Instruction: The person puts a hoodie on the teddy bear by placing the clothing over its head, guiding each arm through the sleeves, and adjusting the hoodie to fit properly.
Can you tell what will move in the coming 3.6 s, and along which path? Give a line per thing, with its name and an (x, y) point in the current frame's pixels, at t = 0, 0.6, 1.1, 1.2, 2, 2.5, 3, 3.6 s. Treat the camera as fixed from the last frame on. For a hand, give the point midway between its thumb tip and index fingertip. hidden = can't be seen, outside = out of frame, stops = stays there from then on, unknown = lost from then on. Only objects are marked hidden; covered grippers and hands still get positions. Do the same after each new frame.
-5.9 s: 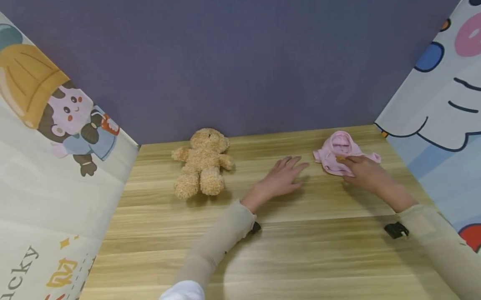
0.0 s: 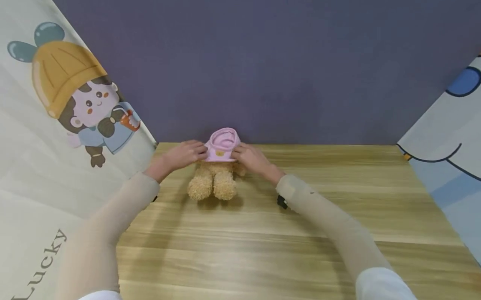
tan teddy bear: (214, 172) (214, 172) (214, 172) (215, 167) (218, 170) (226, 178) (241, 184) (273, 193)
small pink hoodie: hidden (224, 146) (225, 140) (225, 140) (224, 145) (231, 154) (243, 161) (268, 170)

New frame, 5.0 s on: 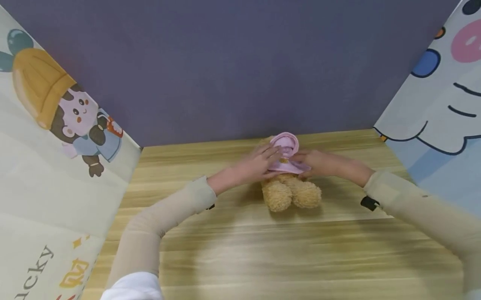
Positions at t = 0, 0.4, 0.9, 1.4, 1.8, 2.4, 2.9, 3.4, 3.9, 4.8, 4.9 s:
tan teddy bear: (288, 181) (281, 179) (276, 188) (274, 187) (273, 188) (275, 175) stops
small pink hoodie: (286, 154) (278, 154) (275, 164) (274, 164) (274, 165) (272, 153) (272, 119) (274, 133) (270, 136) stops
left hand: (284, 161) (278, 166) (272, 174) (271, 176) (270, 175) (264, 158) (266, 117) (267, 129) (264, 132) (263, 150) (263, 151)
right hand: (296, 168) (287, 168) (286, 175) (284, 177) (284, 178) (285, 156) (284, 118) (284, 131) (284, 135) (281, 151) (281, 151)

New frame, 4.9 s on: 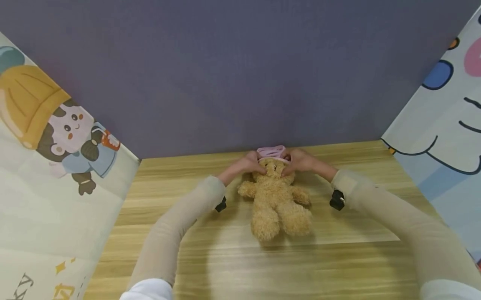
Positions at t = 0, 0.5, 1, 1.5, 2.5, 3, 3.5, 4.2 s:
tan teddy bear: (275, 196) (272, 194) (269, 194) (270, 193) (282, 198) (286, 199) (286, 200) (291, 201)
small pink hoodie: (272, 153) (272, 154) (269, 155) (271, 156) (285, 155) (293, 155) (289, 156) (294, 158)
left hand: (264, 170) (263, 176) (263, 175) (267, 173) (268, 166) (279, 165) unknown
right hand: (284, 170) (282, 176) (290, 167) (289, 168) (292, 172) (294, 174) (300, 176) (302, 177)

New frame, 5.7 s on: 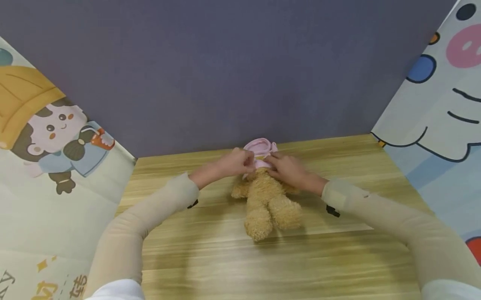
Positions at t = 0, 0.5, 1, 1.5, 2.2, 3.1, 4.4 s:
tan teddy bear: hidden (265, 186) (266, 187) (256, 184) (257, 187) (267, 189) (275, 181)

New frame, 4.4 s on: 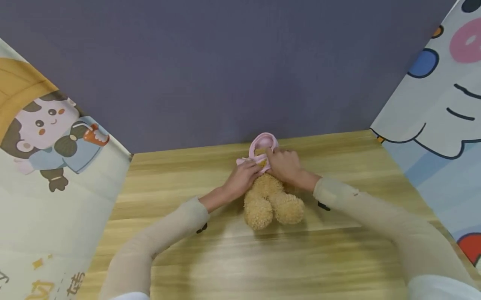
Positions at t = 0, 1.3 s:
left hand: (264, 172) (255, 164)

